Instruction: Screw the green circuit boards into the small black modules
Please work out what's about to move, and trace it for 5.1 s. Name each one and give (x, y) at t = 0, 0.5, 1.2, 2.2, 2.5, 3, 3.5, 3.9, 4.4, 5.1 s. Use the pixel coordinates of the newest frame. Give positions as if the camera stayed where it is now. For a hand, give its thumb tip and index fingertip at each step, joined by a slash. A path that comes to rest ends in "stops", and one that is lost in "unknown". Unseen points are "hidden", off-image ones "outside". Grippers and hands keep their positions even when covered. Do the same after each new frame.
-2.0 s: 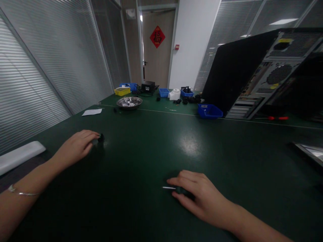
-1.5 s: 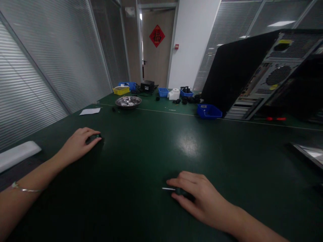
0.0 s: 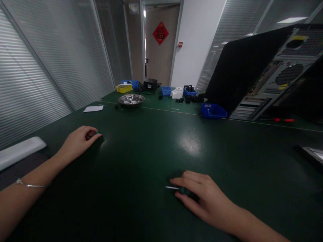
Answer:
small green-handled screwdriver: (182, 190) (183, 191) (183, 191) (185, 190) (195, 170) (185, 170) (182, 176) (181, 179) (184, 176) (188, 172)
small black module: (92, 135) (93, 135) (67, 130) (98, 125) (165, 168) (162, 171) (163, 173) (164, 175) (169, 170) (159, 167)
tiny green circuit board: hidden hidden hidden (100, 122) (168, 167) (165, 171) (165, 173) (167, 175) (169, 168) (163, 166)
left hand: (101, 135)/(97, 133) (101, 135)/(98, 132) (79, 127)/(78, 123) (112, 131)/(113, 123) (166, 170)/(173, 166) (166, 175)/(171, 172) (167, 179)/(172, 175) (169, 181)/(173, 176) (173, 174)/(178, 168) (165, 172)/(170, 167)
right hand: (179, 195)/(169, 186) (179, 195)/(169, 186) (179, 195)/(168, 185) (182, 197)/(172, 183) (191, 176)/(183, 164) (187, 175)/(176, 166) (185, 182)/(172, 172) (184, 182)/(170, 172) (185, 179)/(171, 165) (186, 176)/(175, 164)

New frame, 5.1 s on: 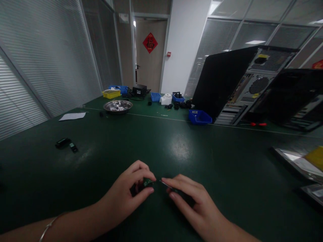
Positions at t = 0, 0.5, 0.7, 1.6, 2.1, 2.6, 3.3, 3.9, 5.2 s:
small green-handled screwdriver: (174, 190) (173, 190) (174, 189) (170, 193) (169, 193) (175, 187) (168, 195) (172, 191) (173, 193)
small black module: (143, 184) (150, 188) (154, 195) (151, 189) (151, 188) (148, 187) (148, 191) (147, 193) (97, 142)
tiny green circuit board: (147, 183) (153, 187) (156, 195) (153, 189) (153, 188) (151, 186) (152, 190) (150, 193) hidden
left hand: (150, 190)/(156, 184) (147, 188)/(160, 187) (148, 195)/(155, 193) (151, 195)/(159, 189) (155, 196)/(159, 189) (150, 191)/(155, 180) (151, 196)/(157, 190) (149, 200)/(154, 190) (100, 142)/(99, 140)
right hand: (172, 194)/(160, 181) (171, 195)/(160, 184) (173, 194)/(161, 183) (175, 198)/(158, 191) (172, 197)/(157, 188) (175, 191)/(162, 183) (173, 198)/(158, 190) (173, 195)/(160, 187) (173, 197)/(160, 189)

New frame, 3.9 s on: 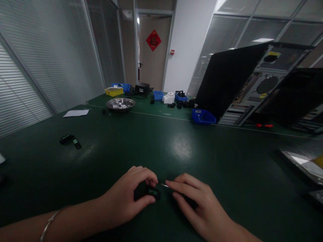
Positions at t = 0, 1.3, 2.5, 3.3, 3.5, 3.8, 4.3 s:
small green-handled screwdriver: (175, 191) (177, 193) (179, 193) (170, 203) (170, 204) (168, 209) (168, 207)
small black module: (149, 192) (100, 139) (111, 144) (148, 199) (147, 200) (147, 205) (152, 203)
tiny green circuit board: (152, 192) hidden hidden (151, 199) (151, 201) (151, 206) (152, 202)
left hand: (151, 199)/(156, 189) (102, 139)/(102, 138) (114, 147)/(115, 146) (151, 205)/(156, 199) (150, 208)/(154, 202) (151, 213)/(155, 204) (155, 213)/(156, 205)
right hand: (176, 195)/(163, 186) (177, 198)/(163, 188) (177, 197)/(165, 188) (176, 207)/(157, 197) (176, 208)/(157, 198) (175, 212)/(156, 202) (175, 211)/(156, 198)

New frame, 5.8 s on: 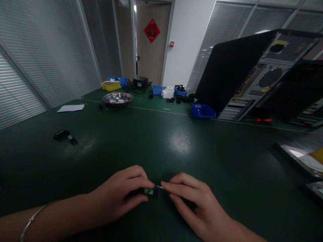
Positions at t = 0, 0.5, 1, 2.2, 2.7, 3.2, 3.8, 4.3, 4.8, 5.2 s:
small green-handled screwdriver: (171, 192) (168, 197) (167, 197) (174, 189) (173, 185) (174, 191) (173, 194) (168, 199) (176, 181) (177, 189)
small black module: (147, 192) (147, 191) (149, 192) (154, 183) (153, 180) (152, 185) (152, 187) (147, 194) (143, 188) (141, 186)
tiny green circuit board: (149, 192) (150, 191) (150, 193) (154, 181) (152, 176) (154, 183) (154, 186) (148, 201) (143, 195) (141, 199)
left hand: (143, 196)/(156, 191) (148, 196)/(153, 192) (145, 193)/(154, 192) (155, 187)/(157, 181) (153, 183)/(155, 175) (153, 191)/(157, 183) (154, 194)/(157, 187) (151, 205)/(158, 193) (142, 202)/(142, 186) (140, 208)/(138, 188)
right hand: (174, 195)/(158, 186) (173, 200)/(156, 192) (171, 198)/(157, 192) (171, 191)/(158, 184) (171, 188)/(158, 180) (174, 193)/(158, 185) (172, 199)/(158, 190) (170, 202)/(154, 192) (176, 185)/(165, 173) (173, 195)/(164, 190)

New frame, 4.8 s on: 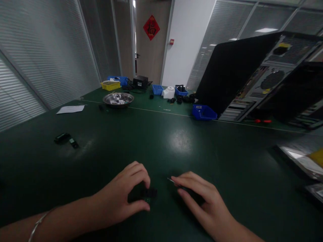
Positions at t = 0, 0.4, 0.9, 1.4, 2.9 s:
small green-handled screwdriver: (181, 187) (182, 195) (156, 220) (164, 186) (159, 162)
small black module: (148, 194) (146, 192) (143, 193) (139, 187) (139, 165)
tiny green circuit board: (148, 200) (146, 205) (147, 194) (148, 184) (141, 165)
left hand: (147, 208)/(147, 191) (146, 215)/(143, 194) (142, 212)/(153, 194) (142, 198)/(149, 193) (147, 174)/(147, 164)
right hand: (181, 191)/(170, 179) (179, 202)/(169, 196) (148, 216)/(143, 212) (154, 189)/(146, 184) (145, 163)/(145, 164)

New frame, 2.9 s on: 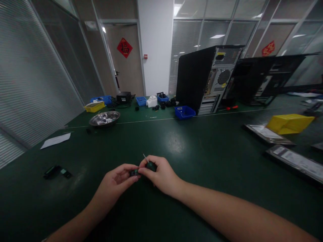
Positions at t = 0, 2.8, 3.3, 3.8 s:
small green-handled screwdriver: (150, 165) (194, 179) (70, 163) (86, 174)
small black module: (133, 173) (43, 188) stops
left hand: (141, 178)/(141, 170) (33, 185)/(32, 182) (31, 186)/(29, 182) (30, 187)/(32, 183)
right hand: (138, 170)/(138, 171) (185, 183)/(181, 186) (66, 173)/(69, 165) (87, 183)/(86, 175)

